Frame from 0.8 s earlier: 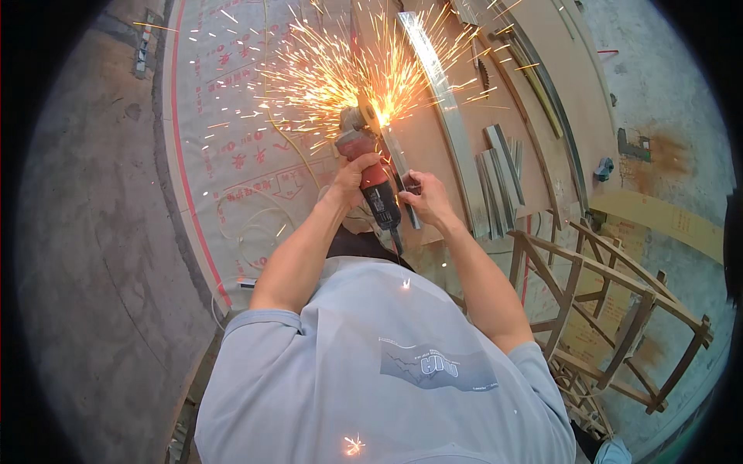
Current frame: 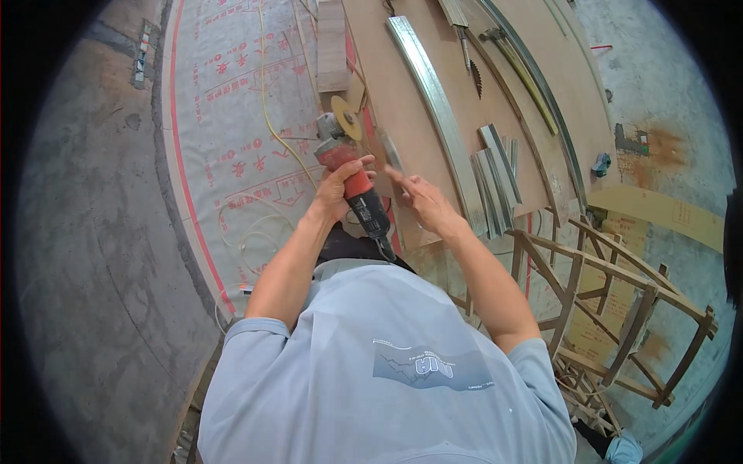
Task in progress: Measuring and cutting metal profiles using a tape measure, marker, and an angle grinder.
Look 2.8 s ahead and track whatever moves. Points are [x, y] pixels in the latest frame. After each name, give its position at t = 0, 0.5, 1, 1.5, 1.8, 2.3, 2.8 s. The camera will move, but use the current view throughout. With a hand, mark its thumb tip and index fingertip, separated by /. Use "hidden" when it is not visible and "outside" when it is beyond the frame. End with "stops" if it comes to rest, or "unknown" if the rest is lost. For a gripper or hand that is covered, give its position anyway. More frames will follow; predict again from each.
red and black angle grinder: [352, 177] [337, 183] [363, 178] [365, 177] [361, 173] [371, 167] [375, 166]
short silver metal profile: [395, 160] [392, 148] [404, 176] stops
left hand: [359, 163]/[361, 157] [339, 168]/[348, 166] [370, 161]/[370, 164] [378, 160]/[377, 163] [372, 156]/[371, 158] [380, 152]/[380, 151] [382, 150]/[380, 148]
right hand: [408, 195]/[400, 178] [402, 166]/[407, 158] [407, 178]/[403, 176] stops

